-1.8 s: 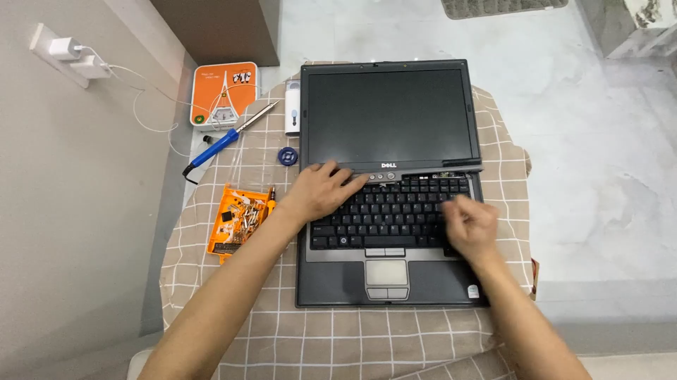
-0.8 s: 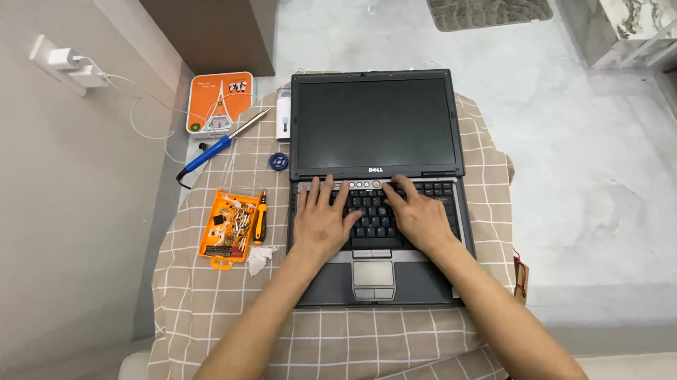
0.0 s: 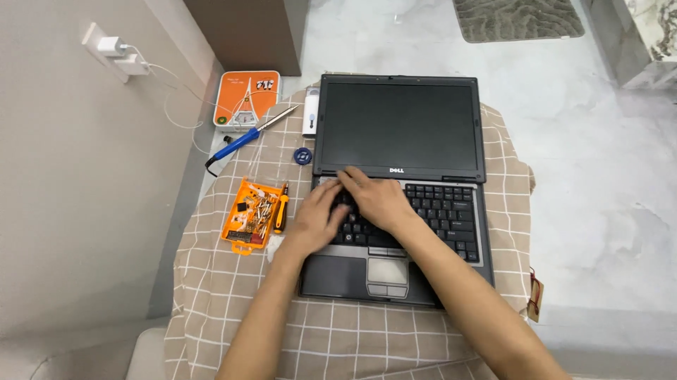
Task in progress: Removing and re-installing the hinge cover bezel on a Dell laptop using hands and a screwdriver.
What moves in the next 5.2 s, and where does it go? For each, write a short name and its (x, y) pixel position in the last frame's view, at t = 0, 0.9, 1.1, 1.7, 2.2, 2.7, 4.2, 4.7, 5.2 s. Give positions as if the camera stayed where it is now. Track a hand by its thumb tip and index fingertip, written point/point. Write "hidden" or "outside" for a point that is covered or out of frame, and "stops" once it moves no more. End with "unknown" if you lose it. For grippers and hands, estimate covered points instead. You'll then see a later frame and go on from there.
gray hinge cover bezel: (397, 182) (401, 176) (400, 172) (397, 176) (397, 181) (397, 183) (404, 169) (403, 168) (398, 180)
left hand: (344, 207)/(341, 185) (315, 191)/(318, 180) (314, 192)/(316, 183) (311, 193)/(315, 182) (312, 196)/(321, 182) (310, 208)/(323, 184) (305, 201)/(318, 182) (301, 201)/(315, 183) (311, 202)/(326, 185)
right hand: (357, 189)/(343, 175) (340, 174)/(337, 170) (339, 172)/(339, 172) (338, 172)/(340, 172) (336, 172)/(339, 172) (342, 176)/(351, 174) (343, 166)/(350, 166) (345, 169)/(346, 169) (340, 174)/(345, 171)

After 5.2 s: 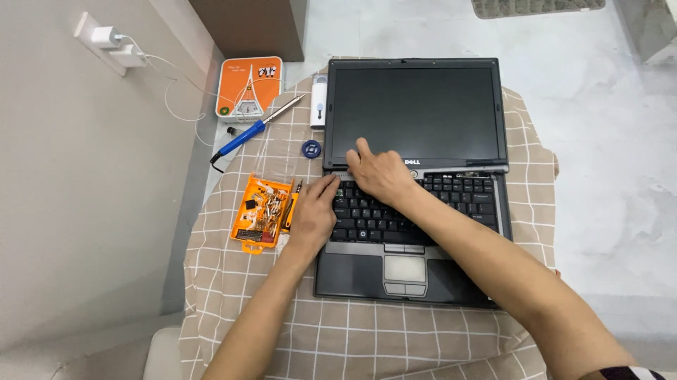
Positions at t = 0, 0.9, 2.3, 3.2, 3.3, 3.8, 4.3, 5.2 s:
left hand: (324, 198)/(340, 179) (362, 177)/(333, 146) (412, 200)/(419, 177) (472, 172)/(474, 168) (471, 168)/(470, 171) (480, 177)/(476, 166) (482, 176)/(486, 167) (502, 176)/(496, 178)
right hand: (355, 167)/(359, 165) (386, 179)/(405, 171) (493, 177)/(496, 164) (489, 169)/(493, 167) (494, 178)/(491, 167) (504, 180)/(500, 164) (500, 180)/(501, 169) (512, 183)/(505, 169)

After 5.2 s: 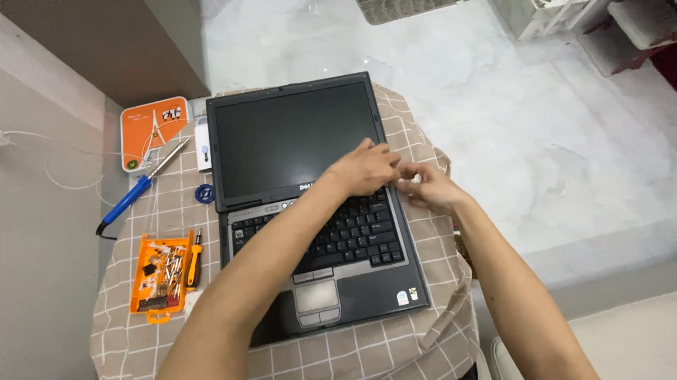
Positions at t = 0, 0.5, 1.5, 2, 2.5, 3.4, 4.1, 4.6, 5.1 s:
small crumpled white scrap: (415, 179) (409, 172) (396, 166) (395, 171) (397, 172) (387, 191) stops
left hand: (388, 181)/(385, 183) (366, 205)/(381, 188) (223, 119)/(206, 133) (200, 95)/(191, 114) (167, 105)/(168, 123) (222, 215)/(202, 172) (223, 216)/(216, 201) (223, 220)/(218, 207) (228, 219)/(211, 200)
right hand: (397, 186)/(389, 174) (388, 187)/(391, 179) (385, 187)/(382, 167) (385, 188)/(384, 168) (385, 186)/(380, 167) (375, 188)/(375, 173) (378, 186)/(380, 175) (373, 184)/(379, 165) (296, 228)/(291, 211)

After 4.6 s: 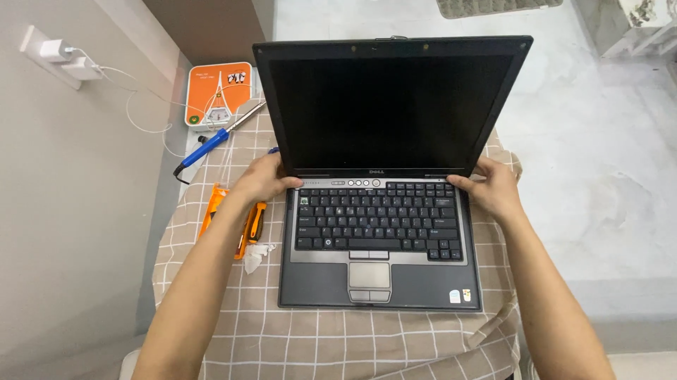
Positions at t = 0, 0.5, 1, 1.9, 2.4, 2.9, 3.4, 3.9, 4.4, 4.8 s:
left hand: (297, 184)/(293, 171) (301, 184)/(287, 163) (352, 202)/(349, 186) (306, 198)/(306, 185) (303, 191)/(304, 190) (300, 185)/(304, 183) (292, 191)/(302, 187) (250, 111)/(272, 112) (278, 96)/(287, 112) (288, 107)/(295, 120)
right hand: (448, 178)/(457, 159) (370, 205)/(365, 188) (373, 202)/(369, 187) (354, 202)/(344, 189) (381, 189)/(386, 192) (372, 185)/(370, 187) (389, 188)/(390, 188) (491, 124)/(482, 121) (482, 110)/(471, 139) (464, 121)/(464, 125)

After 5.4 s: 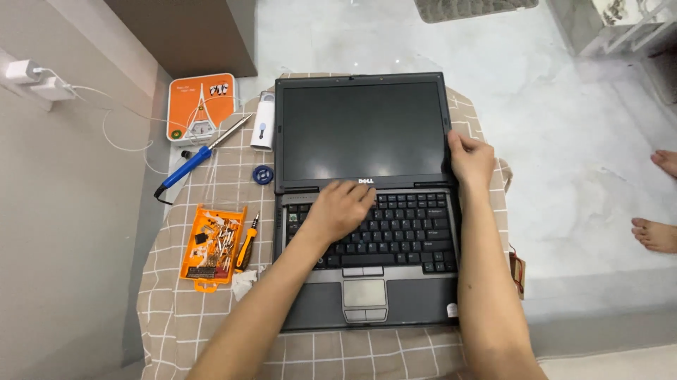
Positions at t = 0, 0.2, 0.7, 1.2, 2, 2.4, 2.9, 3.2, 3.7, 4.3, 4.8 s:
gray hinge cover bezel: (366, 194) (364, 199) (361, 190) (367, 201) (363, 195) (364, 193) (365, 198) (361, 196) (363, 189) (289, 131) (295, 158)
left hand: (370, 198)/(369, 194) (370, 209)/(373, 200) (355, 194)/(364, 181) (313, 220)/(325, 201) (291, 208)/(299, 190) (277, 192)/(285, 189) (288, 196)/(299, 196) (298, 201)/(293, 189) (304, 190)/(302, 184) (266, 194)/(264, 183) (287, 226)/(287, 218)
right hand: (451, 134)/(454, 136) (450, 163)/(452, 170) (444, 184)/(433, 180) (441, 202)/(444, 198) (439, 190)/(437, 178) (440, 191)/(440, 176) (431, 195)/(429, 188) (399, 203)/(401, 185) (402, 179)/(400, 177) (360, 193)/(358, 193) (465, 208)/(459, 191)

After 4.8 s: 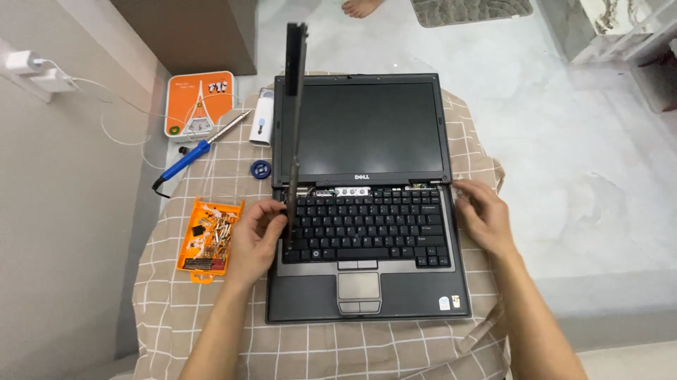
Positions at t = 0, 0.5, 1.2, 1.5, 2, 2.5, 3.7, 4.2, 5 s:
gray hinge cover bezel: (294, 148) (287, 161) (287, 166) (294, 163) (379, 185) (381, 176) (366, 188) stops
small crumpled white scrap: (457, 191) (460, 194) hidden hidden hidden hidden (464, 172) stops
left hand: (285, 214)/(285, 206) (287, 225)/(286, 218) (273, 226)/(274, 219) (269, 221)/(265, 212) (319, 178)/(319, 173) (319, 183)/(321, 177) (297, 193)/(296, 181) (309, 186)/(307, 183) (311, 190)/(306, 185)
right hand: (459, 200)/(453, 184) (456, 200)/(454, 190) (455, 191)/(450, 188) (463, 170)/(457, 170) (434, 172)/(432, 168) (465, 178)/(474, 148) (329, 243)/(329, 203) (363, 201)/(355, 183) (329, 240)/(336, 199)

